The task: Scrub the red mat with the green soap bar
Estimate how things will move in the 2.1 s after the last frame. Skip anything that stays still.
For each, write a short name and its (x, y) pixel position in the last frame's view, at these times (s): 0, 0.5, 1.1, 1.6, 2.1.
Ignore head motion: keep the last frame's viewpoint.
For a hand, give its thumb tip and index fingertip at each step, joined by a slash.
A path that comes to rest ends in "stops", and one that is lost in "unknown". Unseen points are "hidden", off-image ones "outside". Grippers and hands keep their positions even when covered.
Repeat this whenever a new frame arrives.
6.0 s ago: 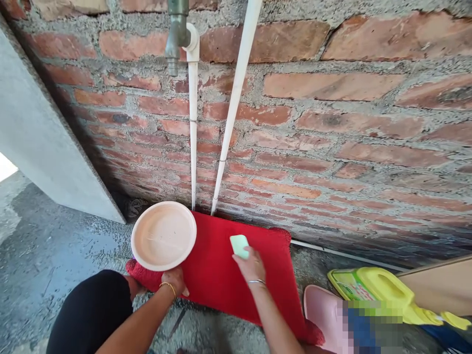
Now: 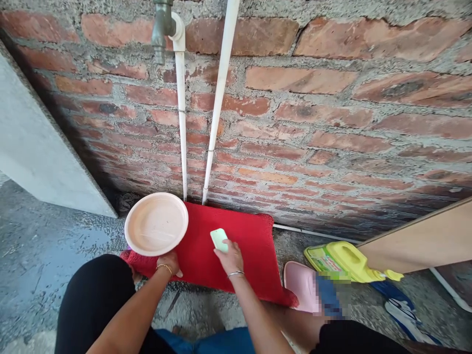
green soap bar: (220, 240) (214, 234) (206, 226) (203, 221) (241, 231)
right hand: (218, 249)/(221, 241) (211, 242)/(214, 236) (202, 233)/(206, 227) (200, 229)/(203, 223) (237, 237)/(242, 233)

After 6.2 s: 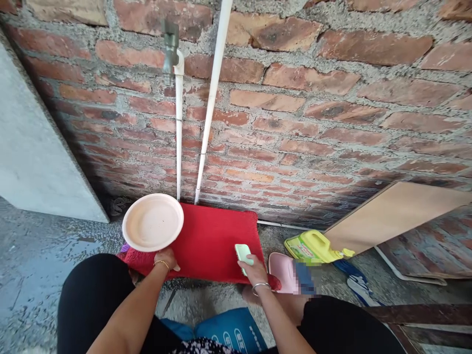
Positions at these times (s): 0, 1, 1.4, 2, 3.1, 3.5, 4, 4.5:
green soap bar: (244, 255) (216, 278) (200, 266) (180, 246) (198, 261) (182, 245) (187, 242) (219, 271)
left hand: (175, 271)/(171, 258) (207, 286)/(212, 263) (195, 278)/(192, 261) (187, 257)/(179, 244) (198, 269)/(190, 253) (188, 252)/(180, 243) (192, 249)/(184, 240) (216, 285)/(215, 266)
right hand: (240, 261)/(244, 257) (219, 288)/(216, 274) (210, 275)/(207, 261) (227, 267)/(228, 253) (227, 268)/(228, 254) (226, 269)/(228, 254) (226, 269)/(228, 254) (228, 278)/(218, 255)

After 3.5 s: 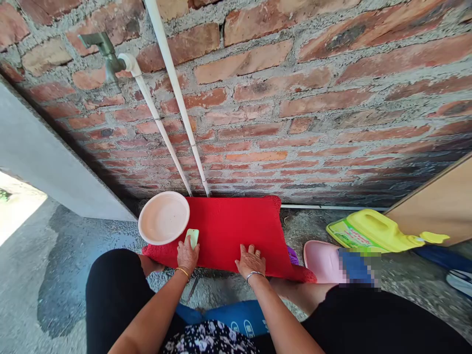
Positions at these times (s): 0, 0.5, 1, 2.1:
green soap bar: (192, 239) (196, 236) (230, 263) (219, 256)
left hand: (198, 245)/(190, 237) (201, 242)/(194, 233) (225, 276)/(225, 258) (194, 258)/(183, 250)
right hand: (239, 261)/(241, 245) (239, 261)/(242, 246) (239, 270)/(229, 247) (223, 269)/(226, 248)

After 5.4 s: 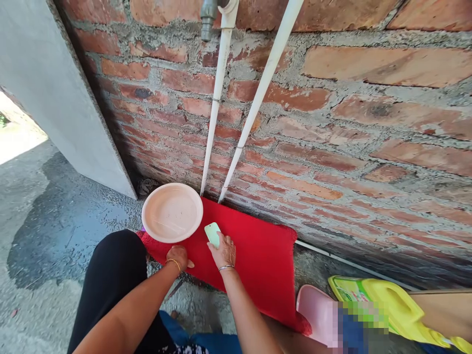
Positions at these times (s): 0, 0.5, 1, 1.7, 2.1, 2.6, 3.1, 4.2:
green soap bar: (213, 235) (233, 239) (255, 245) (233, 240) (258, 253) (247, 251) (225, 247) (240, 232)
right hand: (211, 243)/(217, 232) (227, 244)/(236, 238) (245, 246)/(258, 246) (227, 247)/(235, 241) (250, 256)/(260, 254) (241, 257)/(249, 252) (223, 255)/(228, 248) (234, 236)/(243, 234)

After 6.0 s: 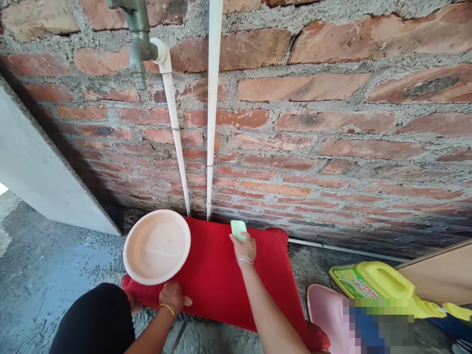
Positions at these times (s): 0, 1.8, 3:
green soap bar: (239, 231) (291, 276) (261, 265)
right hand: (230, 235)/(237, 231) (277, 275)/(287, 277) (252, 268)/(261, 268)

